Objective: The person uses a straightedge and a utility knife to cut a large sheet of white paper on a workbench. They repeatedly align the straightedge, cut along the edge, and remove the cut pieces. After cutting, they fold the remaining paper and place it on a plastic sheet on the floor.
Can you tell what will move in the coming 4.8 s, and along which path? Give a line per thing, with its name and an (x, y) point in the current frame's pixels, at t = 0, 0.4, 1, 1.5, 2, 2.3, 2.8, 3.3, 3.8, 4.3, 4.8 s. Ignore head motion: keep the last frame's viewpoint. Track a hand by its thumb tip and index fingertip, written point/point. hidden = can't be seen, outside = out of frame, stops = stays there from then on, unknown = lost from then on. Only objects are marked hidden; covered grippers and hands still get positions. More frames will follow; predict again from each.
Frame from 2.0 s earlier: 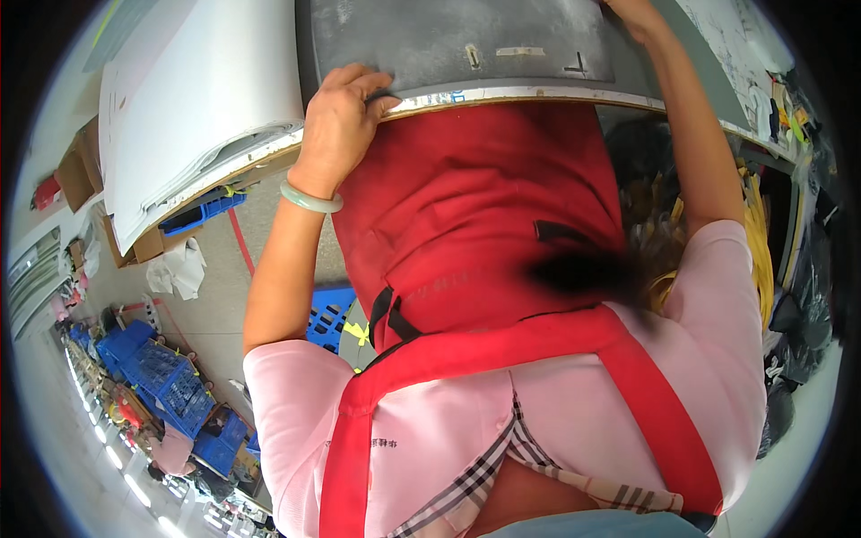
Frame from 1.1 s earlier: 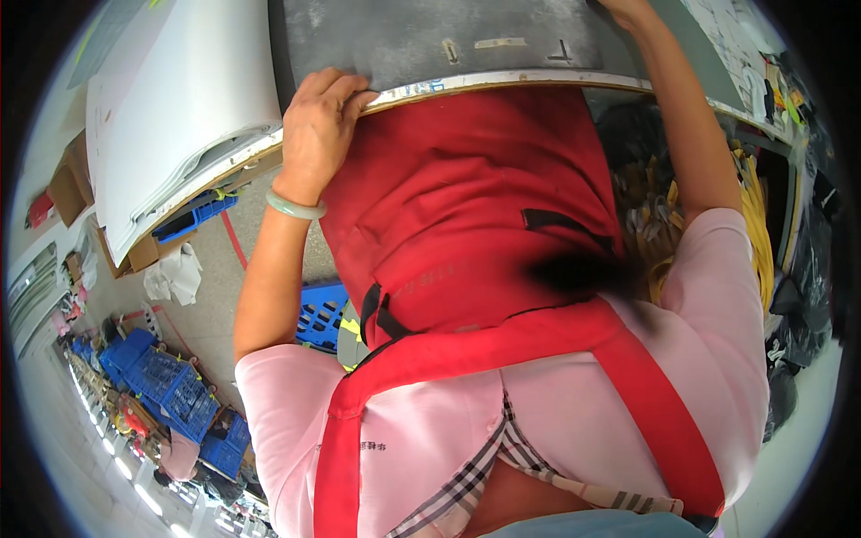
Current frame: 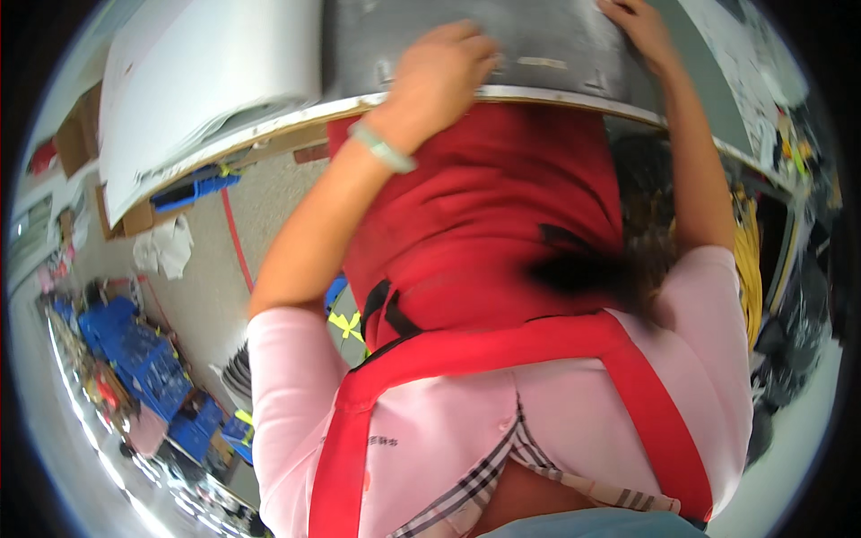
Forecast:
small white chalk piece: (601, 4) (612, 4) (586, 83) (600, 78) outside hidden hidden hidden hidden outside (395, 59)
left hand: (492, 63)/(491, 51) (527, 41)/(524, 33) (525, 30)/(527, 9) (523, 28)/(525, 7) (523, 34)/(530, 12) unknown
right hand: (603, 6)/(605, 7) (612, 4)/(613, 9) (591, 84)/(592, 77) (600, 78)/(606, 76) outside outside outside outside outside outside (394, 65)/(405, 62)

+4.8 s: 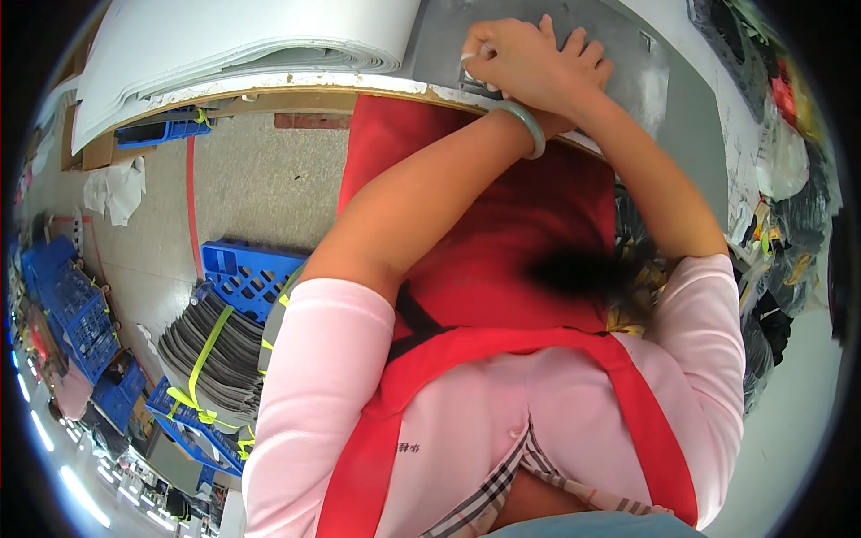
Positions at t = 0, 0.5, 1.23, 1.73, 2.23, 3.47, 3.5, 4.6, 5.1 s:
gray slotted template board: (554, 54) (554, 54) (554, 54) (544, 54) (571, 38) (623, 29) (620, 26) (545, 53) (538, 63)
small white chalk piece: (470, 58) (473, 60) (639, 55) (650, 68) (673, 75) (753, 138) (749, 134) (655, 74) hidden
gray sheet with white backing: (693, 121) (693, 121) (693, 121) (693, 121) (583, 106) outside outside outside outside
left hand: (597, 92)/(603, 62) (599, 86)/(606, 57) (603, 85)/(603, 63) (612, 116)/(629, 104) (534, 114)/(544, 100) unknown
right hand: (468, 63)/(476, 64) (477, 72)/(474, 66) (636, 57)/(639, 53) (655, 72)/(649, 68) (675, 70)/(667, 59) (752, 141)/(738, 115) (749, 140)/(735, 114) (659, 74)/(660, 82) (655, 75)/(654, 81)

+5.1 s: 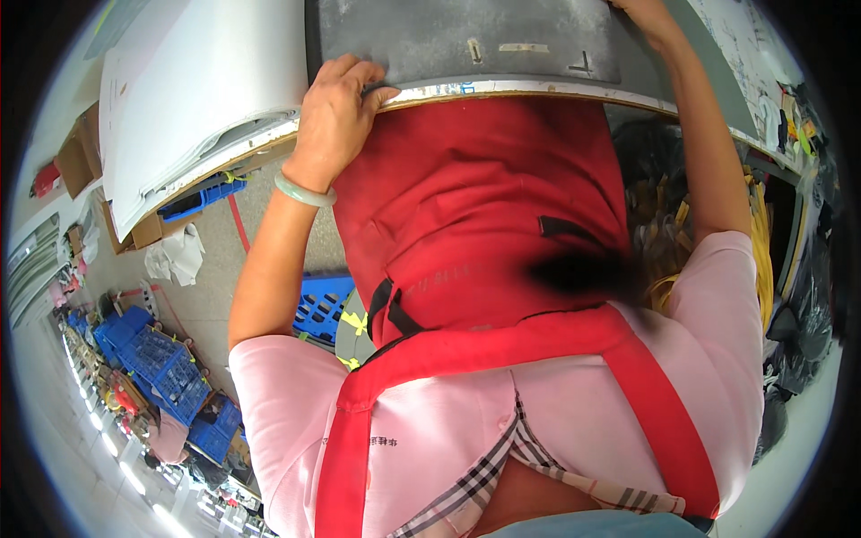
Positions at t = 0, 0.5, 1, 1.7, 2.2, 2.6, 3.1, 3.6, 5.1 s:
small white chalk piece: hidden hidden hidden hidden outside (594, 37) (580, 71) (600, 65) outside
left hand: (390, 90)/(377, 74) (389, 89)/(385, 80) (391, 89)/(386, 78) (388, 90)/(386, 80) (513, 36)/(505, 35) (514, 24)/(512, 7) (516, 18)/outside (514, 18)/outside (524, 27)/(520, 2)
right hand: outside outside outside outside outside (600, 38)/(597, 36) (586, 71)/(587, 63) (597, 69)/(599, 66) outside

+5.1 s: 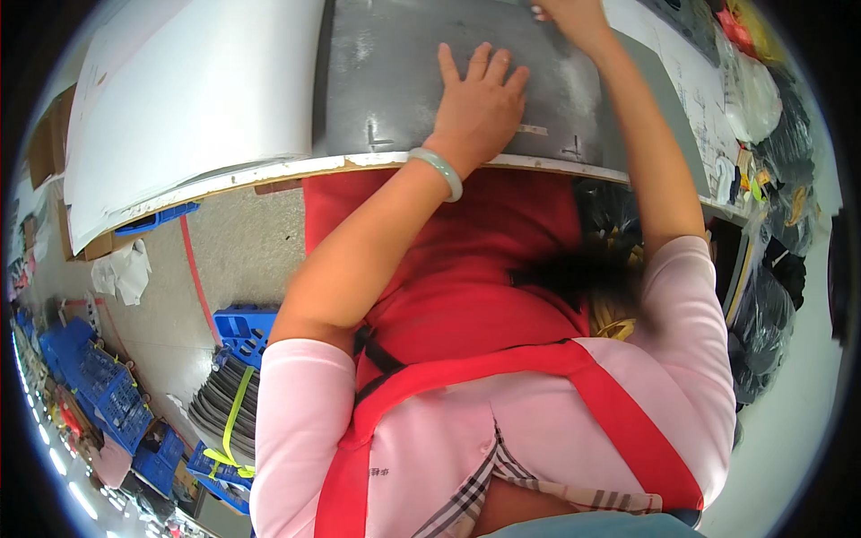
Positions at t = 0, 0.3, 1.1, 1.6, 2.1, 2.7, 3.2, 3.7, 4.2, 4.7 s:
gray slotted template board: (460, 78) (460, 78) (460, 78) (460, 78) (460, 78) (460, 78) (471, 78) (493, 54) (488, 62) (482, 61)
small white chalk piece: (537, 9) (500, 6) (394, 12) (379, 113) (378, 125) (513, 37) (592, 49) (614, 50) hidden hidden
gray sheet with white backing: (662, 108) (662, 108) (662, 108) (662, 108) (662, 108) (662, 108) (662, 108) (522, 123) stops
left hand: (519, 96)/(521, 70) (525, 96)/(525, 67) (527, 94)/(524, 62) (529, 103)/(524, 69) (531, 87)/(525, 58) (532, 87)/(530, 64) (522, 91)/(530, 69) (467, 148)/(473, 122) (453, 138)/(458, 123) (451, 135)/(455, 122)
right hand: outside outside outside/(390, 3) (376, 120)/(388, 115) (381, 130)/(378, 120) (521, 42)/(518, 34) (596, 48)/(587, 47) (617, 51)/(603, 38) (614, 54)/(600, 43) (609, 54)/(598, 46)

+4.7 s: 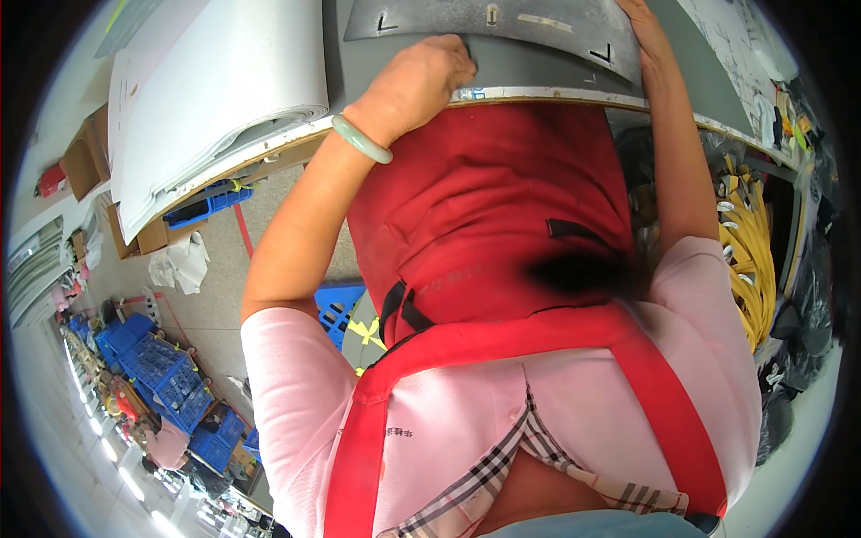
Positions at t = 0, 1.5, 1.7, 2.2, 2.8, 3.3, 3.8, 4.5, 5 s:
gray slotted template board: (491, 13) (481, 17) (485, 13) outside outside (565, 24) (490, 22) (474, 40) (474, 40)
small white chalk piece: hidden hidden hidden (687, 13) (691, 58) (681, 49) outside hidden hidden
gray sheet with white backing: (531, 65) (538, 70) (533, 68) (440, 75) (429, 21) (226, 83) (219, 65) stops
left hand: (464, 77)/(467, 66) (486, 85)/(502, 68) (445, 86)/(472, 64) (636, 63)/(639, 46) outside (152, 169)/(145, 182) (295, 70)/(295, 60) (405, 95)/(401, 85) (406, 96)/(400, 86)
right hand: outside outside outside (692, 22)/(674, 3) (688, 57)/(661, 38) (682, 49)/(667, 39) outside outside/(599, 6) outside/(593, 1)

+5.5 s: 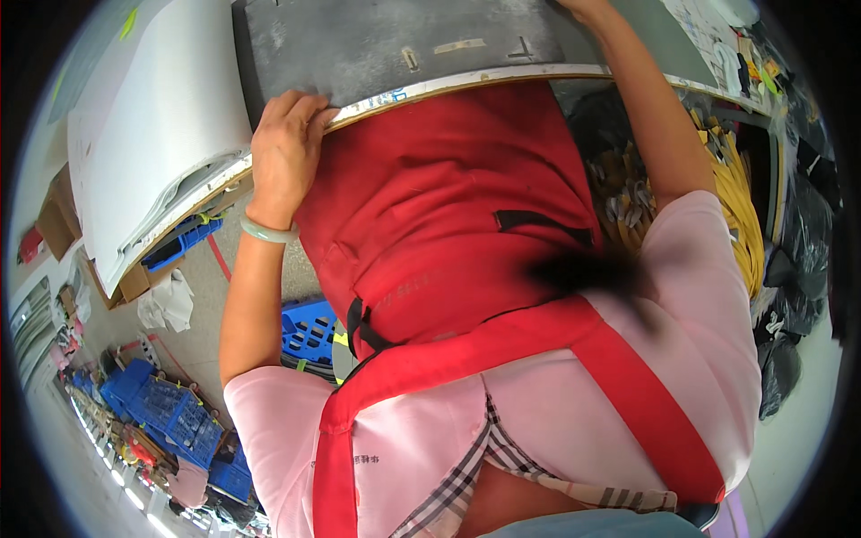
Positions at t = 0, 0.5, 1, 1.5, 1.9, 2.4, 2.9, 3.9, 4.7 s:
small white chalk piece: hidden outside (527, 42) (535, 45) (539, 37) outside outside hidden outside
left hand: (331, 112)/(323, 103) (445, 19)/(437, 21) (444, 18)/outside (443, 18)/outside (443, 17)/outside (446, 22)/(448, 0) unknown
right hand: outside outside (530, 44)/(532, 39) (534, 46)/(538, 42) (534, 40)/(538, 33) outside outside outside outside

